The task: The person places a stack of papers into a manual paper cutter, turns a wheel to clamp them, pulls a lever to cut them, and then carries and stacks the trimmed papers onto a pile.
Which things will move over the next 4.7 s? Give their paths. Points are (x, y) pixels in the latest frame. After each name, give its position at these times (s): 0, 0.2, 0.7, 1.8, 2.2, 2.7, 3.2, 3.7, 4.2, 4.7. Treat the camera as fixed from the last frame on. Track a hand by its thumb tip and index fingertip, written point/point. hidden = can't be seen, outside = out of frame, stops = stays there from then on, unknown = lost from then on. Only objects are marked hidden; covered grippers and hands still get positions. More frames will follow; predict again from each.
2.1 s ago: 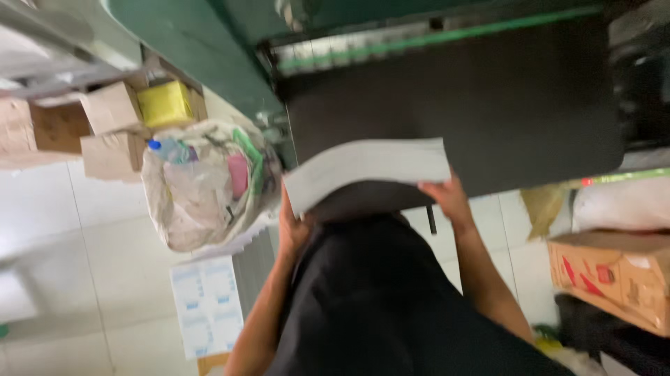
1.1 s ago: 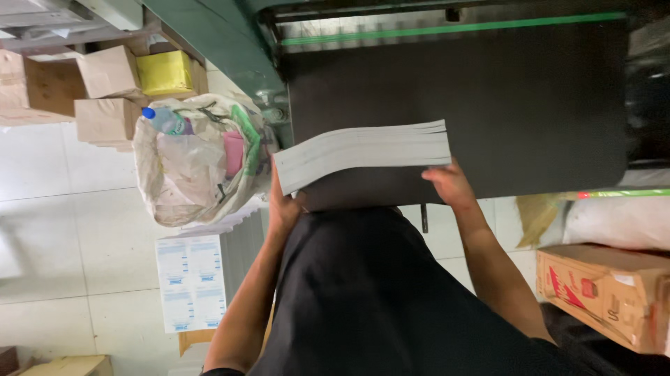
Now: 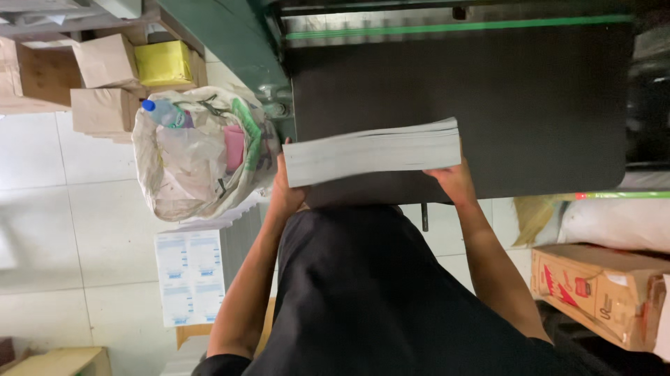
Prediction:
stack of blue-printed white sheets: (373, 151) (370, 155) (398, 185) (356, 60) (353, 63) stops
left hand: (310, 187)/(290, 141) (304, 193)/(285, 143) (368, 157)/(366, 148) (319, 69)/(311, 81) (306, 66)/(310, 76) (315, 95)/(308, 102) (329, 112)/(307, 106) (284, 229)/(273, 228) (211, 342)/(217, 342) (200, 326)/(194, 329)
right hand: (421, 180)/(443, 142) (421, 179)/(449, 142) (444, 212)/(442, 205) (358, 66)/(364, 78) (358, 68)/(364, 88) (386, 88)/(374, 102) (400, 88)/(379, 96) (342, 155)/(323, 166) (208, 253)/(214, 241) (164, 276)/(177, 252)

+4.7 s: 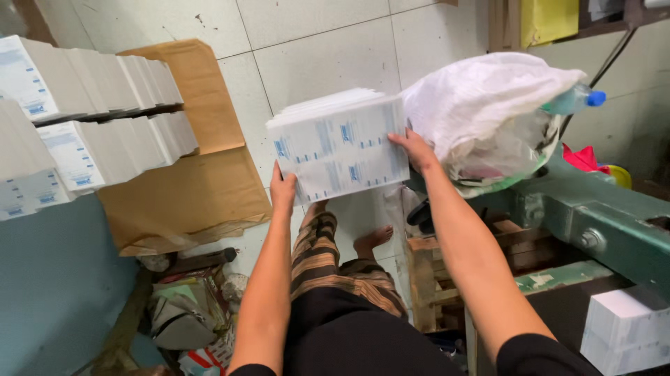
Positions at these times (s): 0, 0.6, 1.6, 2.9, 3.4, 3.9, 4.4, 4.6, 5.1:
stack of blue-printed white sheets: (340, 150) (329, 171) (508, 367) (539, 373) outside outside outside outside outside
left hand: (295, 178)/(277, 158) (285, 171)/(269, 152) (514, 365)/(496, 330) (525, 365)/(569, 351) outside (533, 367)/(566, 352) outside outside (510, 337)/(500, 313)
right hand: (375, 138)/(389, 128) (365, 174)/(381, 165) outside outside outside outside outside outside outside

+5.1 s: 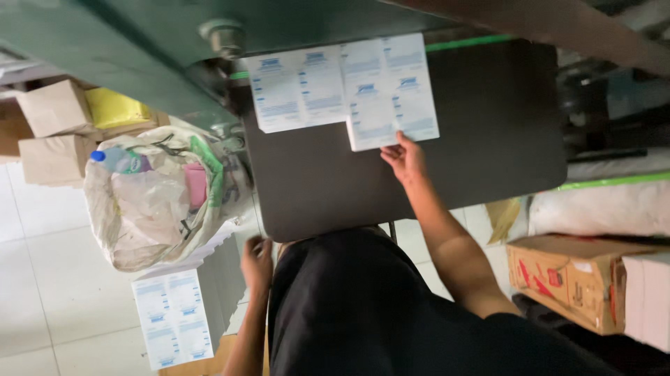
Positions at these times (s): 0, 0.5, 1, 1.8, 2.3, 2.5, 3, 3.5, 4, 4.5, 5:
stack of blue-printed white sheets: (389, 92) (386, 78) (392, 78) (383, 86) stops
stack of blue-printed white sheets: (173, 319) (173, 319) (173, 319) (173, 319) (175, 322) (171, 323) (175, 348) (241, 334) (412, 230) (431, 177) (429, 176)
left hand: (270, 241)/(260, 239) (277, 225)/(269, 222) (298, 224)/(291, 222) (205, 356)/(212, 358) (187, 347)/(199, 352) (187, 350)/(199, 349) outside/(181, 374) outside/(223, 366) (381, 256)/(368, 246) (387, 220)/(360, 189) (369, 224)/(339, 191)
right hand: (401, 130)/(395, 140) (401, 82)/(388, 104) (413, 84)/(390, 90) (247, 282)/(244, 277) (163, 300)/(166, 285) (161, 294)/(168, 282) (182, 330)/(200, 308) (276, 312)/(278, 289) (437, 229)/(447, 211) (471, 190)/(473, 171) (460, 197)/(481, 165)

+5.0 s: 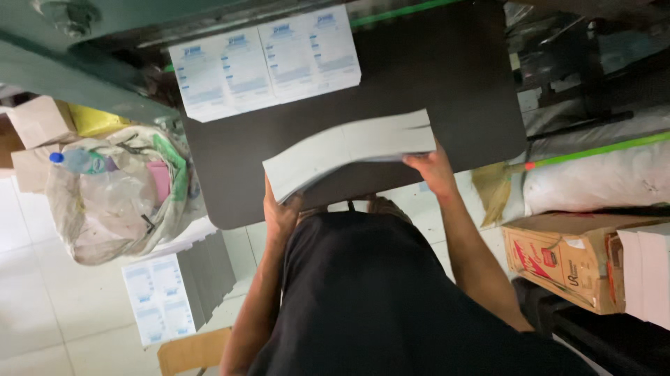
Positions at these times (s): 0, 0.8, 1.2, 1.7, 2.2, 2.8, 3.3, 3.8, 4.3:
stack of blue-printed white sheets: (351, 144) (354, 150) (398, 163) (437, 120) (402, 62) (395, 12) (403, 23) stops
left hand: (300, 200)/(266, 167) (299, 197)/(275, 165) (351, 166)/(339, 136) (449, 55)/(436, 36) (348, 163)/(323, 143) (347, 159)/(320, 137) (348, 164)/(322, 142) unknown
right hand: (395, 166)/(416, 131) (412, 172)/(424, 156) (459, 175)/(460, 162) (463, 181)/(450, 188) (418, 91)/(415, 105) (412, 44)/(407, 56) (420, 76)/(404, 83) unknown

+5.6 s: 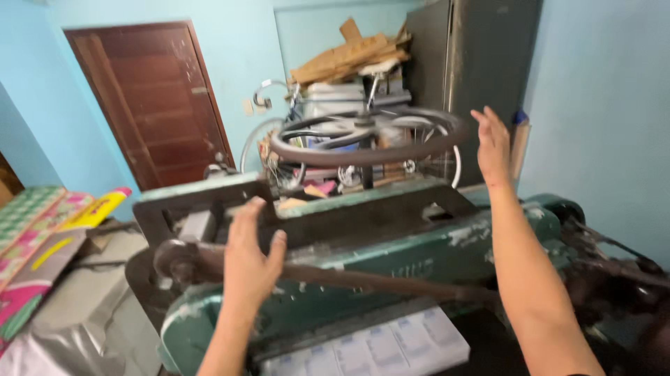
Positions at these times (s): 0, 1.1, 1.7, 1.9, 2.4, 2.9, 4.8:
left hand: (281, 240)/(264, 206) (365, 182)/(328, 159) (408, 154)/(408, 157) (385, 161)/(387, 162) (347, 199)/(304, 127) (385, 161)/(391, 158) unknown
right hand: (489, 118)/(471, 110) (489, 139)/(479, 143) (459, 100)/(440, 106) (462, 109)/(463, 118) (479, 155)/(485, 151) (467, 110)/(459, 117) (650, 277)/(656, 264)

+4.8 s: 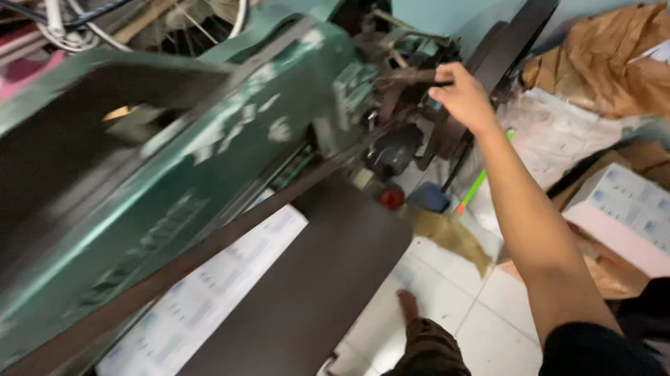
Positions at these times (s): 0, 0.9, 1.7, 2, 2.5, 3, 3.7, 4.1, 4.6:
paper cutter lever handle: (424, 77) (412, 115) (409, 114) (408, 113) (408, 114) (412, 111) (416, 106) (420, 101) (416, 90)
right hand: (428, 94)/(434, 72) (405, 138)/(415, 141) (408, 136)/(418, 139) (409, 137)/(419, 139) (409, 136)/(420, 139) (408, 133)/(422, 138) (417, 126)/(428, 119) (425, 121)/(429, 110) (430, 101)/(433, 101)

